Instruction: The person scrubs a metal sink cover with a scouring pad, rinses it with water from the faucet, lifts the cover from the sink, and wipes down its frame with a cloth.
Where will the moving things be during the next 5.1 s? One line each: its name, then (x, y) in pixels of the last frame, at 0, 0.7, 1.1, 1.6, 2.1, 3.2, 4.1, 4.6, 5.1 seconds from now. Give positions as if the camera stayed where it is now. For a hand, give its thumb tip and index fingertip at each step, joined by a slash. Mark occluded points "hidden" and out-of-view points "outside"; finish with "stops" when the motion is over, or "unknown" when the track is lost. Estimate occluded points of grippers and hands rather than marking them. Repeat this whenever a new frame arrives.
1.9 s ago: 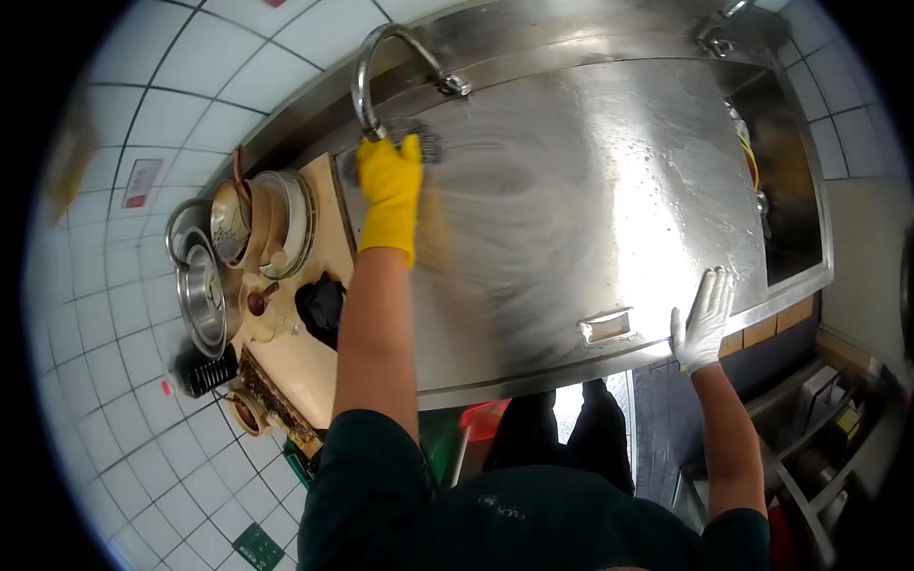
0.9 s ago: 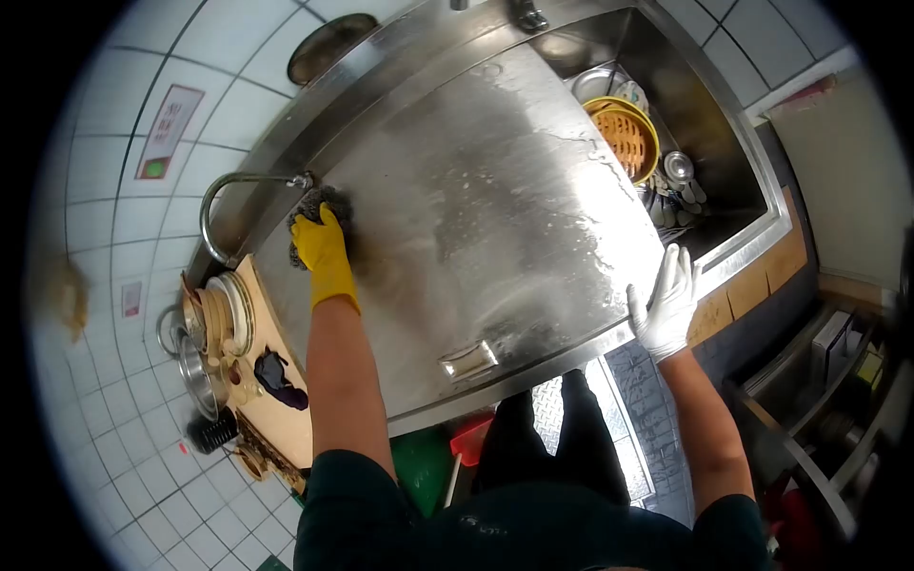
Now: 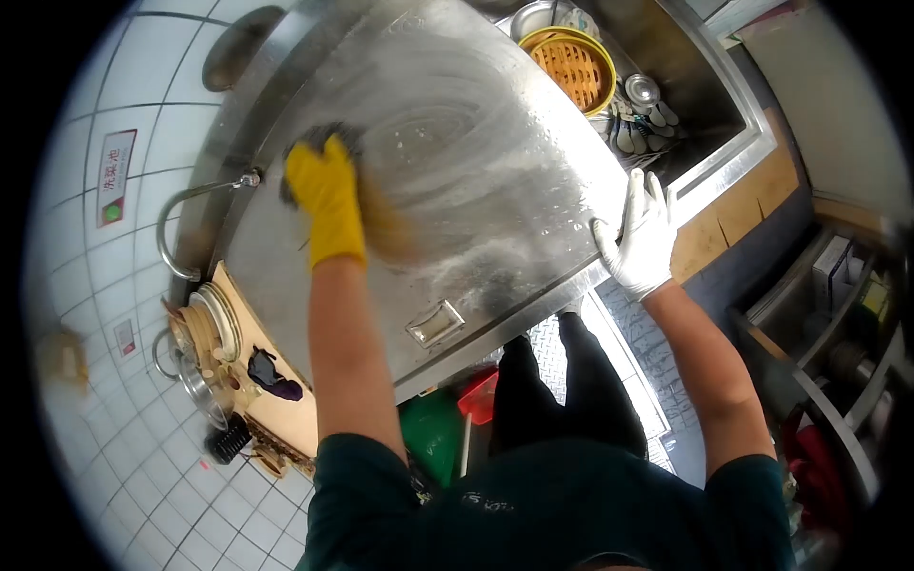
gray steel wool scouring pad: (323, 157) (341, 103) (429, 32) (450, 22) (482, 50) (385, 114) (434, 114) (397, 183) (392, 185)
left hand: (334, 138)/(302, 137) (362, 85)/(326, 86) (457, 31)/(424, 11) (483, 23)/outside (513, 62)/(494, 27) (403, 111)/(379, 86) (471, 122)/(439, 91) (428, 188)/(401, 160) (425, 190)/(401, 157)

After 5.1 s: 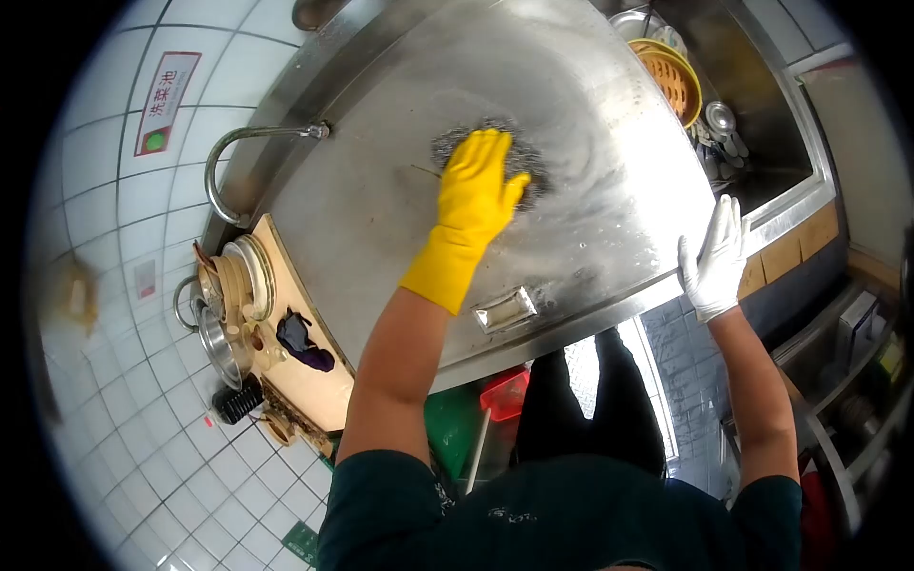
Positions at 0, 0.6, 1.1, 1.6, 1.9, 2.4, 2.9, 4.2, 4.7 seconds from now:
gray steel wool scouring pad: (490, 161) (480, 210) (459, 167) (367, 349) (523, 293) (509, 310) (507, 323) (402, 333) (635, 258)
left hand: (524, 174)/(505, 134) (511, 220)/(485, 176) (501, 169)/(465, 140) (382, 363)/(361, 333) (562, 321)/(547, 271) (534, 342)/(539, 303) (531, 347)/(528, 310) (414, 334)/(383, 313) (605, 271)/(579, 220)

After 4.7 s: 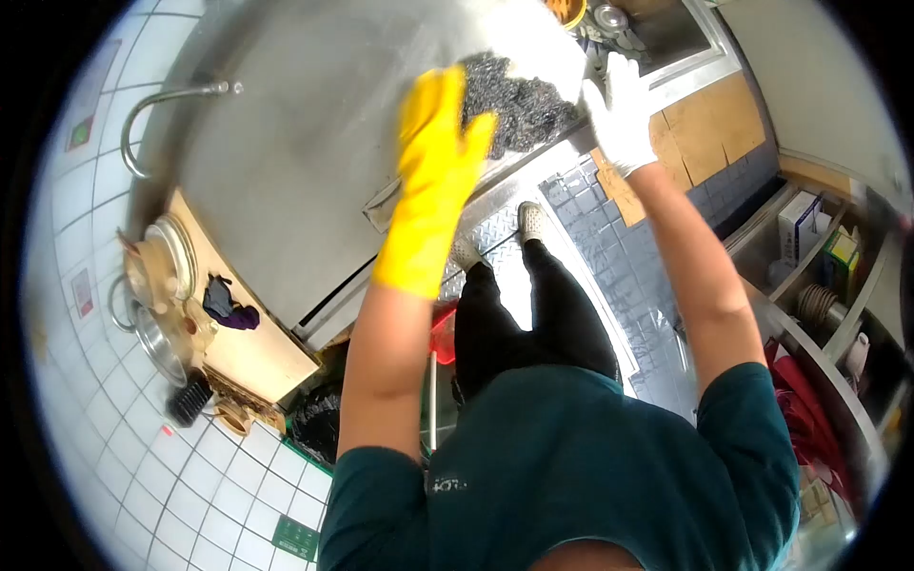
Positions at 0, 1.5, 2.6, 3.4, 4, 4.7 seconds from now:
gray steel wool scouring pad: (511, 104) (522, 73) (509, 77) (536, 22) (561, 62) (559, 62)
left hand: (484, 122)/(447, 80) (374, 205)/(334, 184) (378, 206)/(333, 186) (374, 179)/(331, 154) unknown
right hand: (575, 90)/(600, 58) (493, 76)/(497, 72) (468, 87)/(478, 75) (503, 32)/(515, 21) (530, 75)/(537, 65) (530, 74)/(527, 52)

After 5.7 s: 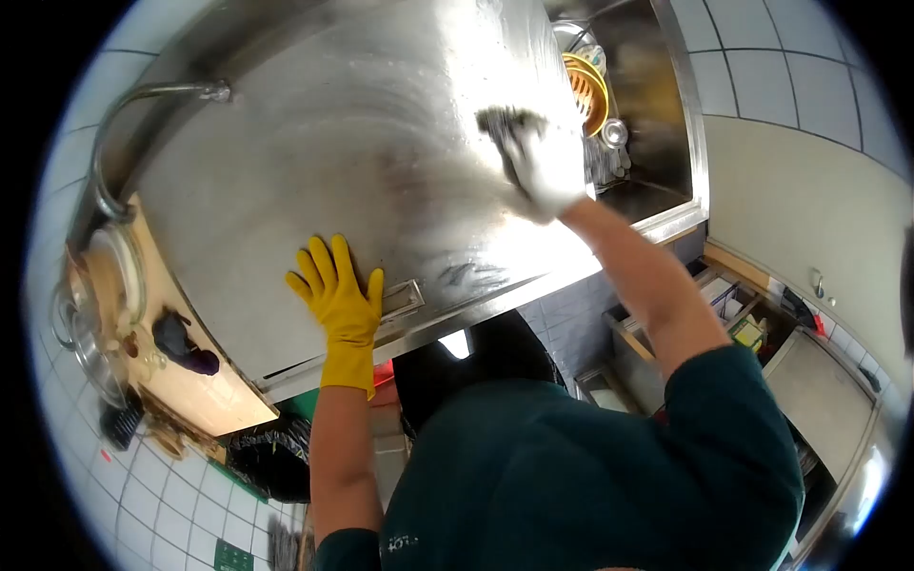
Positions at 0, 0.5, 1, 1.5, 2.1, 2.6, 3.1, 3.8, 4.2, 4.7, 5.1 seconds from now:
gray steel wool scouring pad: (528, 136) (494, 68) (498, 204) (363, 160) (322, 67) (437, 27) (373, 42) (574, 93) (558, 247) (521, 260) (571, 242)
left hand: (375, 272)/(335, 238) (376, 271)/(334, 237) (376, 270)/(335, 238) (365, 270)/(321, 245) (322, 289)/(282, 264) (321, 291)/(281, 266) (320, 290)/(281, 266) (320, 290)/(284, 266) stops
right hand: (506, 147)/(516, 129) (460, 72)/(479, 58) (463, 219)/(476, 213) (314, 190)/(332, 178) (277, 84)/(289, 85) outside/(411, 16) (334, 35)/(336, 38) (556, 87)/(565, 71) (534, 234)/(534, 224) (500, 248)/(504, 242) (545, 229)/(564, 206)

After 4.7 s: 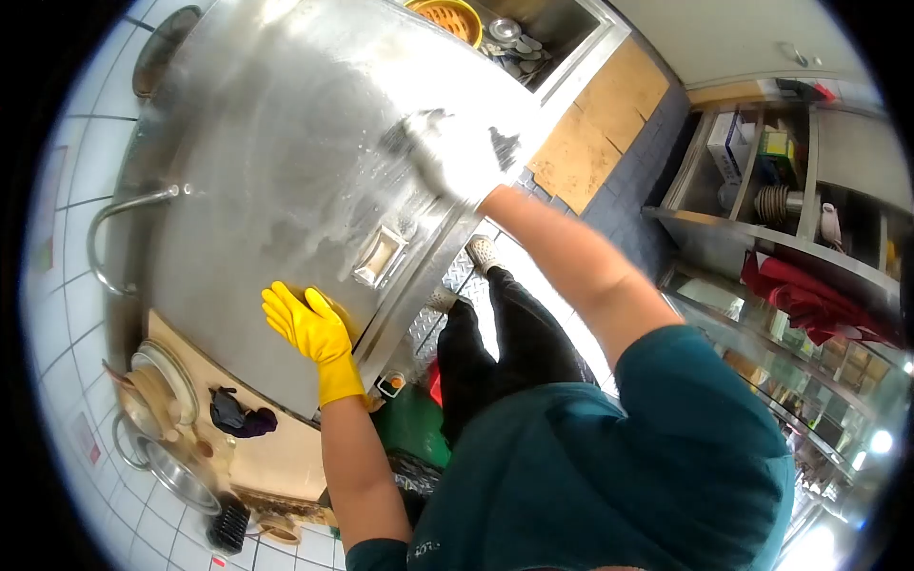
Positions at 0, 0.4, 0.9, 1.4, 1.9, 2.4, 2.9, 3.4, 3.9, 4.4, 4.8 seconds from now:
gray steel wool scouring pad: (450, 143) (491, 105) (518, 69) (340, 234) (341, 236) (277, 370) (347, 299) (380, 248) (326, 318) (316, 336) (279, 384)
left hand: (312, 291)/(276, 284) (313, 289)/(278, 281) (312, 289)/(277, 281) (299, 301)/(270, 290) (381, 200)/(322, 188) (272, 346)/(252, 359) (388, 270)/(330, 257) (424, 216)/(359, 204) (352, 293)/(297, 297) (338, 311)/(293, 309) (274, 367)/(251, 380)
right hand: (422, 143)/(425, 139) (459, 110)/(457, 80) (492, 66)/(498, 47) (317, 262)/(296, 239) (425, 178)/(426, 136) (423, 184)/(423, 141) stops

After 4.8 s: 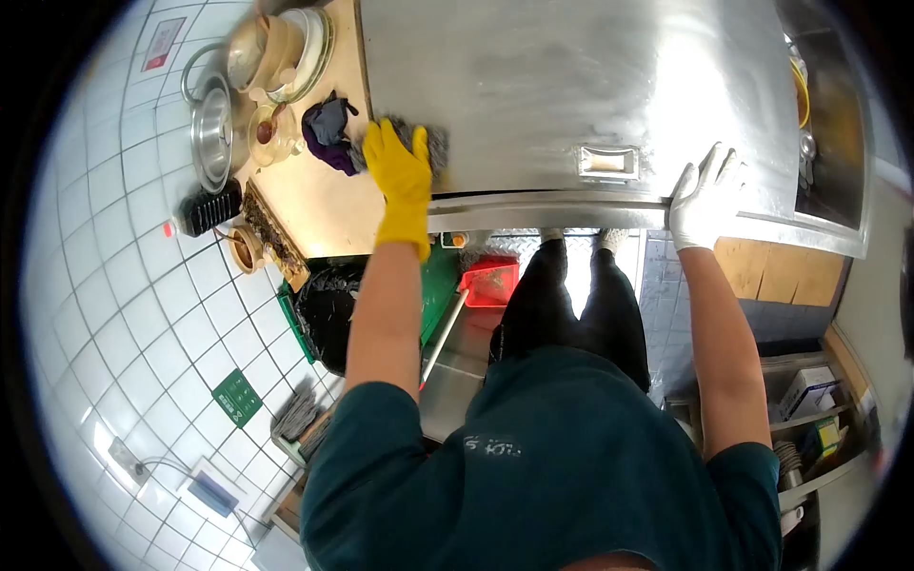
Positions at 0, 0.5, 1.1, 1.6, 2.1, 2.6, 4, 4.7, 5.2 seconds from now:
gray steel wool scouring pad: (407, 148) (418, 198) (408, 176) (405, 100) (469, 65) outside outside (429, 33) (565, 80)
left hand: (420, 133)/(387, 120) (435, 183)/(407, 171) (420, 152)/(396, 147) (437, 83)/(397, 69) (516, 67)/(486, 31) outside outside (448, 10)/(420, 1) (616, 117)/(603, 62)

